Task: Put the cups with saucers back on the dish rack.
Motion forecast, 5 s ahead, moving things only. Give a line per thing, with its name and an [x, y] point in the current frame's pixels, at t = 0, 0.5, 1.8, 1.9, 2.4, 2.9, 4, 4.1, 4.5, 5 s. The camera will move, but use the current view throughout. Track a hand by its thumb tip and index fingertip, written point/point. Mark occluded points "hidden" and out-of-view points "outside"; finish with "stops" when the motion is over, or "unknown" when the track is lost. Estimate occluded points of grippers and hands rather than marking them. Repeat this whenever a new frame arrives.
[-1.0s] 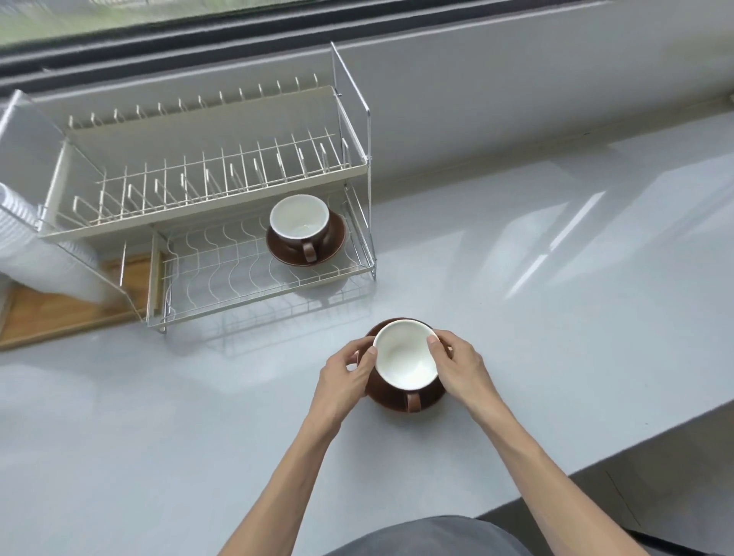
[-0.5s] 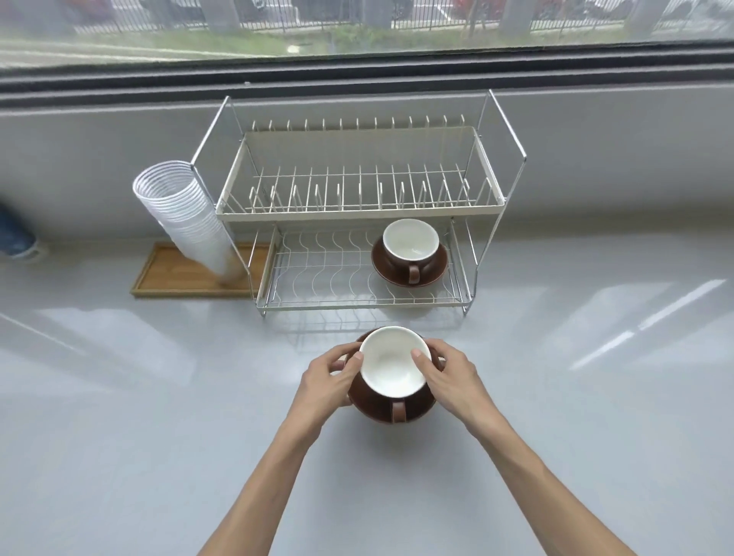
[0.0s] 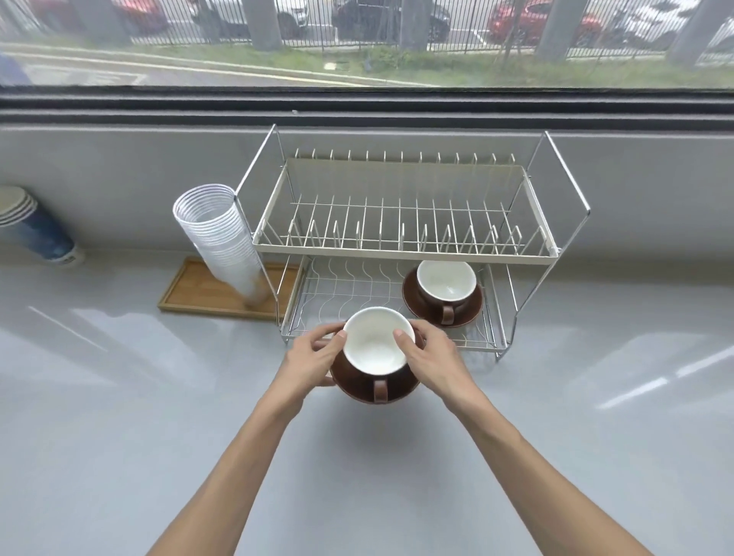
brown cup with saucer: [377, 352] [356, 299] [352, 292] stops
left hand: [344, 330]/[349, 323] [326, 280]/[330, 277] [324, 276]/[324, 273] [324, 281]/[323, 277] [335, 322]/[331, 313] [404, 342]/[394, 324] [433, 285]/[417, 272] [434, 286]/[418, 274] [435, 294]/[419, 282] [405, 329]/[401, 313]
right hand: [399, 328]/[397, 323] [374, 275]/[377, 278] [368, 276]/[376, 272] [369, 278]/[378, 272] [383, 319]/[387, 315] [453, 336]/[461, 323] [477, 285]/[472, 274] [478, 286]/[473, 275] [476, 294]/[474, 287] [439, 311]/[441, 293]

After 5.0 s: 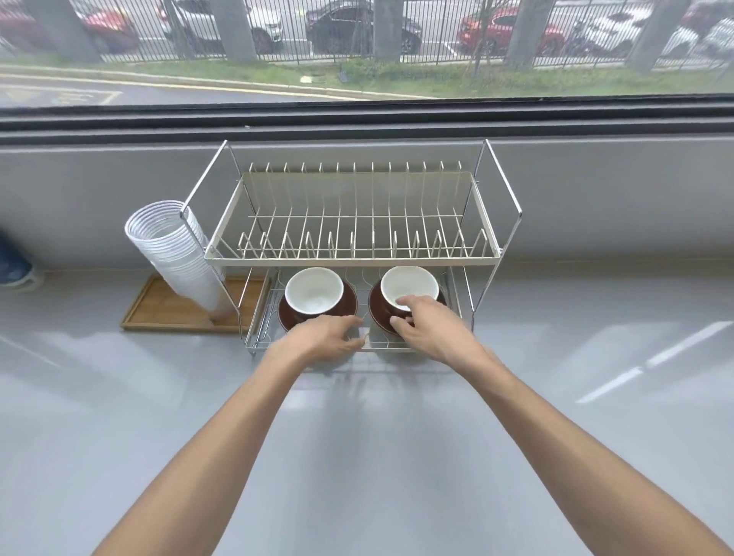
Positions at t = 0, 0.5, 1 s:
left hand: [363, 335]/[361, 320] [290, 305]/[285, 286] [289, 293]/[282, 287]
right hand: [395, 316]/[399, 298] [331, 295]/[344, 276] [336, 290]/[345, 283]

